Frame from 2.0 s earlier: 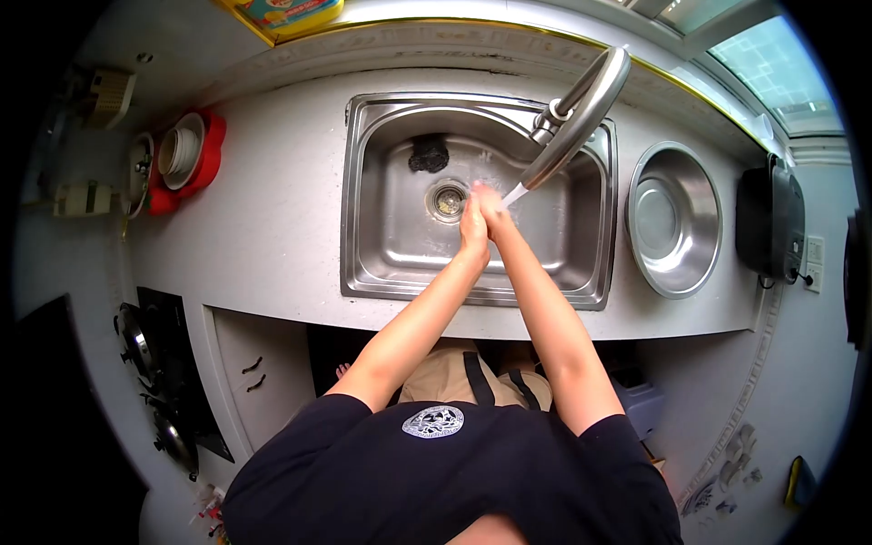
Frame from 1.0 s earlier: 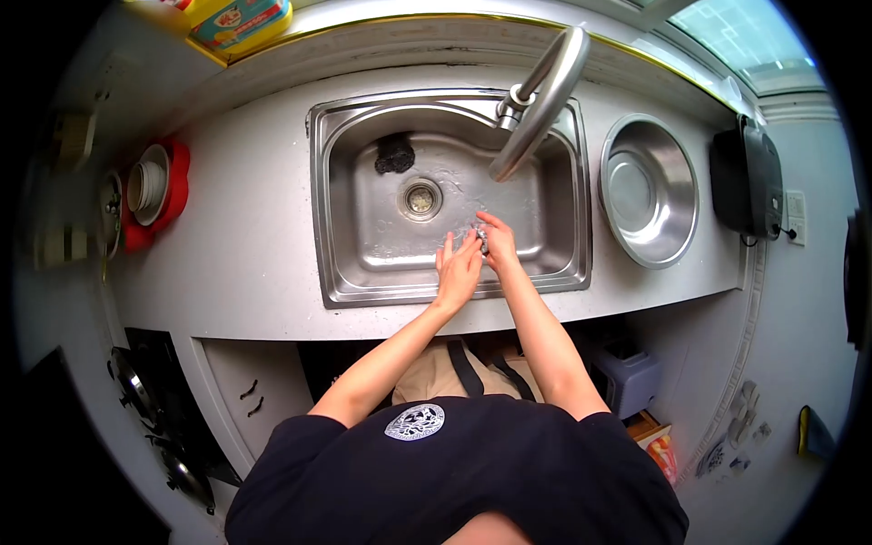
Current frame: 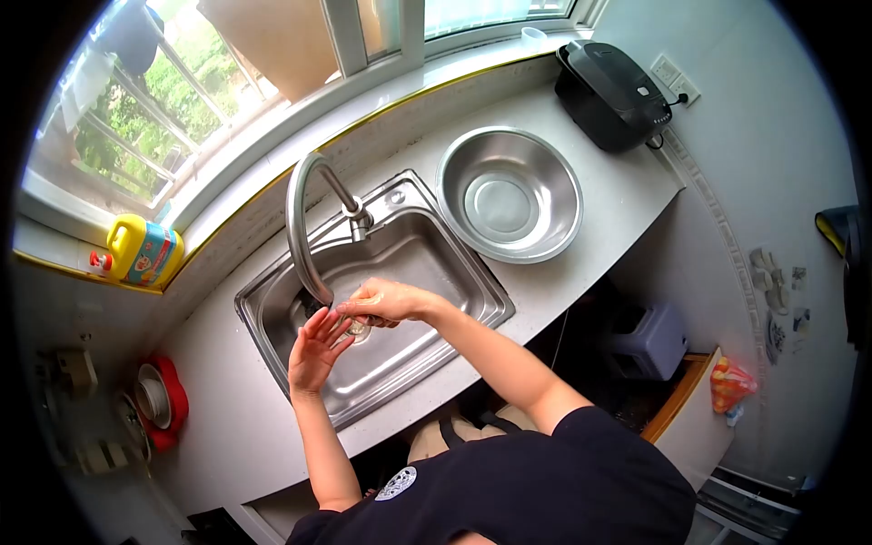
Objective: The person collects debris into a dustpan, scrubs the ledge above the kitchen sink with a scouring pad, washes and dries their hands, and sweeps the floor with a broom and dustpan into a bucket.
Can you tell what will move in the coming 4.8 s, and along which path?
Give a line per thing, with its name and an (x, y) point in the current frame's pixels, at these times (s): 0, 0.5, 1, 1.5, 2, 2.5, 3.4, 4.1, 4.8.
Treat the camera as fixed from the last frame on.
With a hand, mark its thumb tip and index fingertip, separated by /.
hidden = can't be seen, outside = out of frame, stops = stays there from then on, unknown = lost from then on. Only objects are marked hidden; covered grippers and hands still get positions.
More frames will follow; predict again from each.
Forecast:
crumpled grey plastic wrapper: (377, 322) (458, 238) (506, 210) stops
left hand: (305, 328)/(329, 309) (380, 344)/(374, 331) (342, 338)/(360, 312) (364, 370)/(352, 344) (621, 324)/(616, 306) (800, 216)/(802, 215) unknown
right hand: (346, 306)/(374, 323) (465, 223)/(468, 214) (436, 297)/(408, 308) (494, 379)/(488, 365) (778, 285)/(775, 280) unknown

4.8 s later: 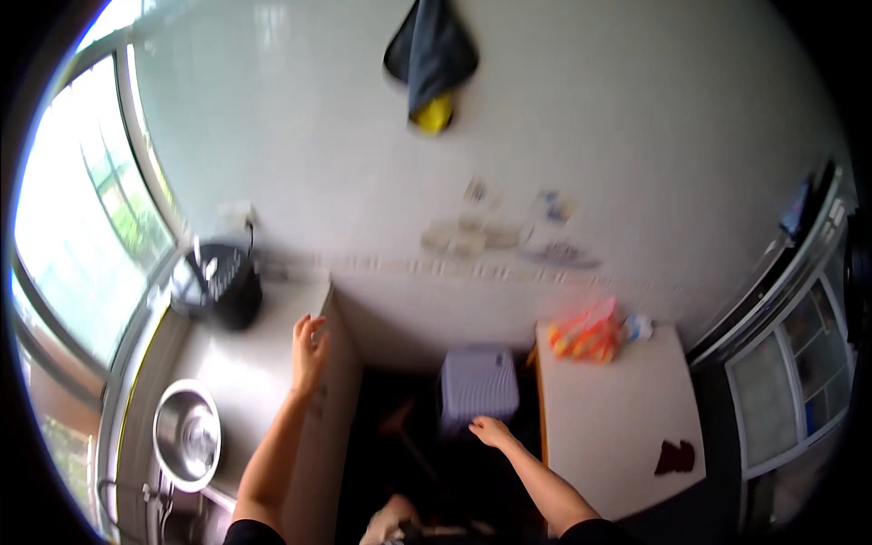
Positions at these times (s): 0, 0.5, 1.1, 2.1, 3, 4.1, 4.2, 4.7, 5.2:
pink broom with metal pole: (425, 466) (436, 476) (438, 474) (431, 465) (434, 523) outside outside outside outside
left hand: (326, 335)/(321, 321) outside outside outside unknown
right hand: (467, 427)/(474, 426) (460, 513)/(464, 520) (455, 502)/(459, 499) (425, 487)/(426, 487) outside/(436, 544) outside outside outside outside

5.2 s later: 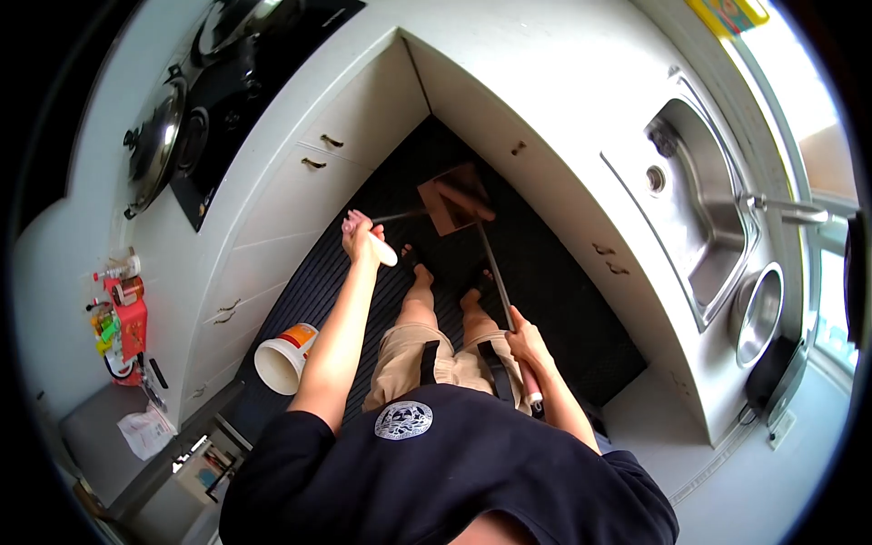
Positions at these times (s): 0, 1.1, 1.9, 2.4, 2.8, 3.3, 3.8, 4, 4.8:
pink broom with metal pole: (497, 279) (411, 173) (432, 166) (439, 174) (417, 180) (405, 189) (421, 175) (381, 213) (364, 229)
pink long-handled dustpan: (454, 199) (406, 180) (407, 179) (399, 188) (395, 190) (384, 206) (376, 215) (374, 216) (365, 226)
left hand: (369, 221)/(361, 216) (319, 187)/(309, 192) (326, 171)/(315, 180) (315, 180)/(305, 191) (306, 179)/(299, 189) (292, 225)/(286, 231) (276, 247)/(272, 252) (274, 241)/(269, 245) (259, 255)/(254, 258)
right hand: (511, 332)/(515, 306) (395, 202)/(413, 195) (433, 192)/(431, 185) (454, 201)/(453, 184) (446, 199)/(439, 187) (410, 221)/(417, 200) (425, 203)/(430, 196) (392, 234)/(400, 221) (377, 246)/(381, 237)

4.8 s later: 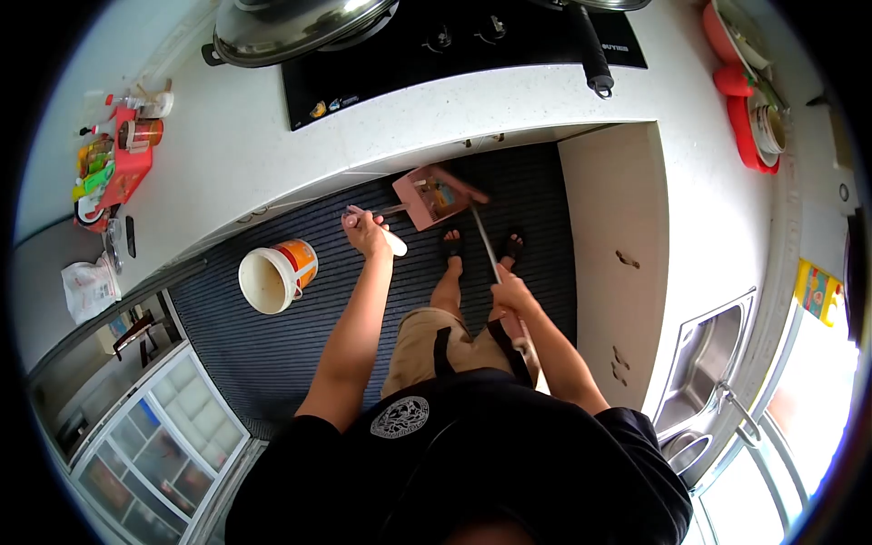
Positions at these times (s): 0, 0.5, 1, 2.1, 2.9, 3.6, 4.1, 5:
pink broom with metal pole: (489, 252) (548, 232) (489, 271) (539, 281) (458, 295) (349, 298) (454, 268) (449, 333)
pink long-handled dustpan: (431, 196) (402, 203) (402, 212) (379, 245) (316, 245) (284, 255) (278, 255) (305, 302)
left hand: (368, 212)/(358, 210) (331, 242)/(323, 243) (327, 243)/(319, 246) (295, 286)/(286, 288) (254, 279)/(249, 285) (236, 279)/(230, 283) (235, 289)/(229, 292) (261, 343)/(256, 344)
right hand: (497, 281)/(498, 269) (539, 255)/(538, 246) (514, 327)/(512, 302) (531, 305)/(532, 293) (465, 345)/(473, 316) (367, 339)/(369, 318) (445, 290)/(449, 281) (459, 381)/(467, 355)

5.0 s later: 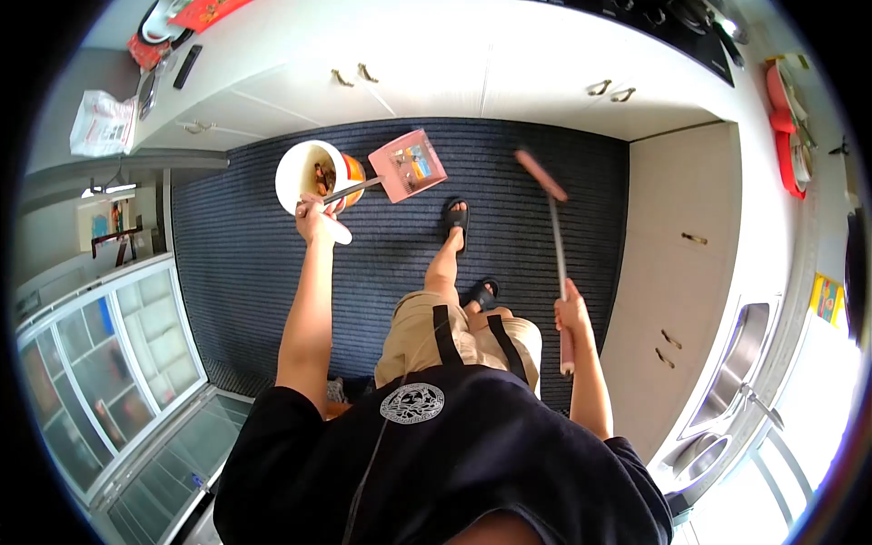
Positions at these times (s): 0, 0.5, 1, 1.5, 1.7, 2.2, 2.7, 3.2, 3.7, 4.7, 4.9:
pink broom with metal pole: (559, 248) (518, 307) (513, 339) (445, 334) (434, 350) (522, 344) (545, 341) (540, 343) (535, 339) (459, 326) (479, 322)
pink long-handled dustpan: (407, 165) (411, 279) (410, 281) (374, 289) (362, 297) (269, 381) (229, 304) (264, 286) (256, 300) (241, 271) (230, 270)
left hand: (321, 201)/(312, 200) (337, 308)/(330, 309) (335, 319)/(325, 317) (355, 303)/(341, 303) (325, 312)/(318, 311) (240, 462)/(247, 459) (344, 393)/(312, 388) (366, 376)/(354, 356) (346, 361)/(359, 365) (311, 371)/(321, 375) (303, 375)/(312, 378)
right hand: (559, 305)/(568, 279) (508, 335)/(512, 326) (529, 387)/(532, 363) (454, 368)/(452, 353) (461, 402)/(469, 377) (527, 368)/(530, 365) (569, 373)/(570, 357) (573, 381)/(575, 366) (559, 371)/(560, 358) (503, 363)/(502, 353) (510, 358)/(509, 349)

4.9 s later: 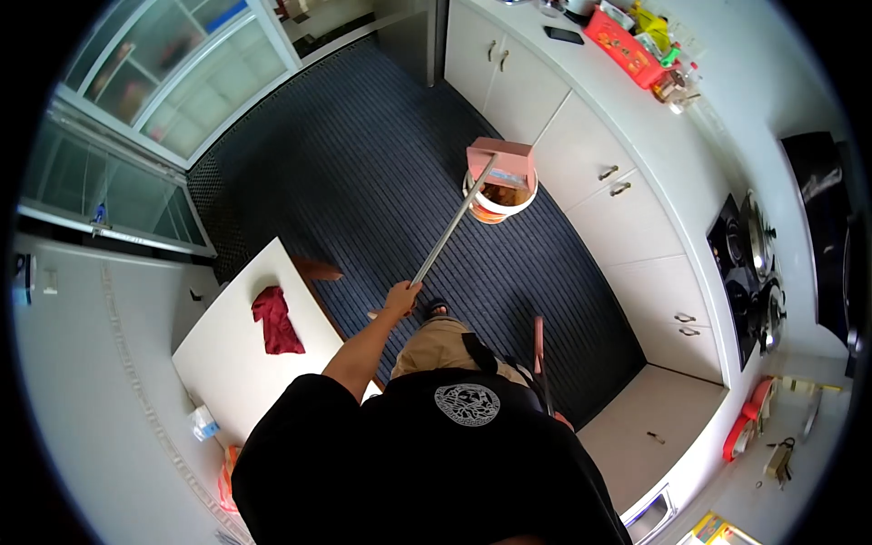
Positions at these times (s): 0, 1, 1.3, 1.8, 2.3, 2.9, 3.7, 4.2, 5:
pink broom with metal pole: (544, 377) (577, 357) (587, 348) (579, 348) (575, 346) (527, 286) (477, 267) (478, 258) (465, 243)
pink long-handled dustpan: (500, 163) (526, 129) (519, 165) (521, 135) (516, 156) (504, 119) (478, 124) (492, 96) (487, 93)
left hand: (420, 283)/(416, 294) (425, 277)/(420, 289) (426, 296)/(422, 308) (422, 288)/(417, 298) (423, 286)/(415, 300) (355, 223)/(345, 230) (340, 186)/(333, 190) (337, 169)/(330, 171) (335, 158)/(329, 160)
right hand: (543, 417)/(545, 411) (583, 389)/(586, 388) (590, 377)/(593, 377) (586, 375)/(586, 371) (583, 370)/(582, 368) (529, 317)/(533, 313) (477, 294)/(484, 296) (479, 285)/(485, 284) (466, 265)/(470, 266)

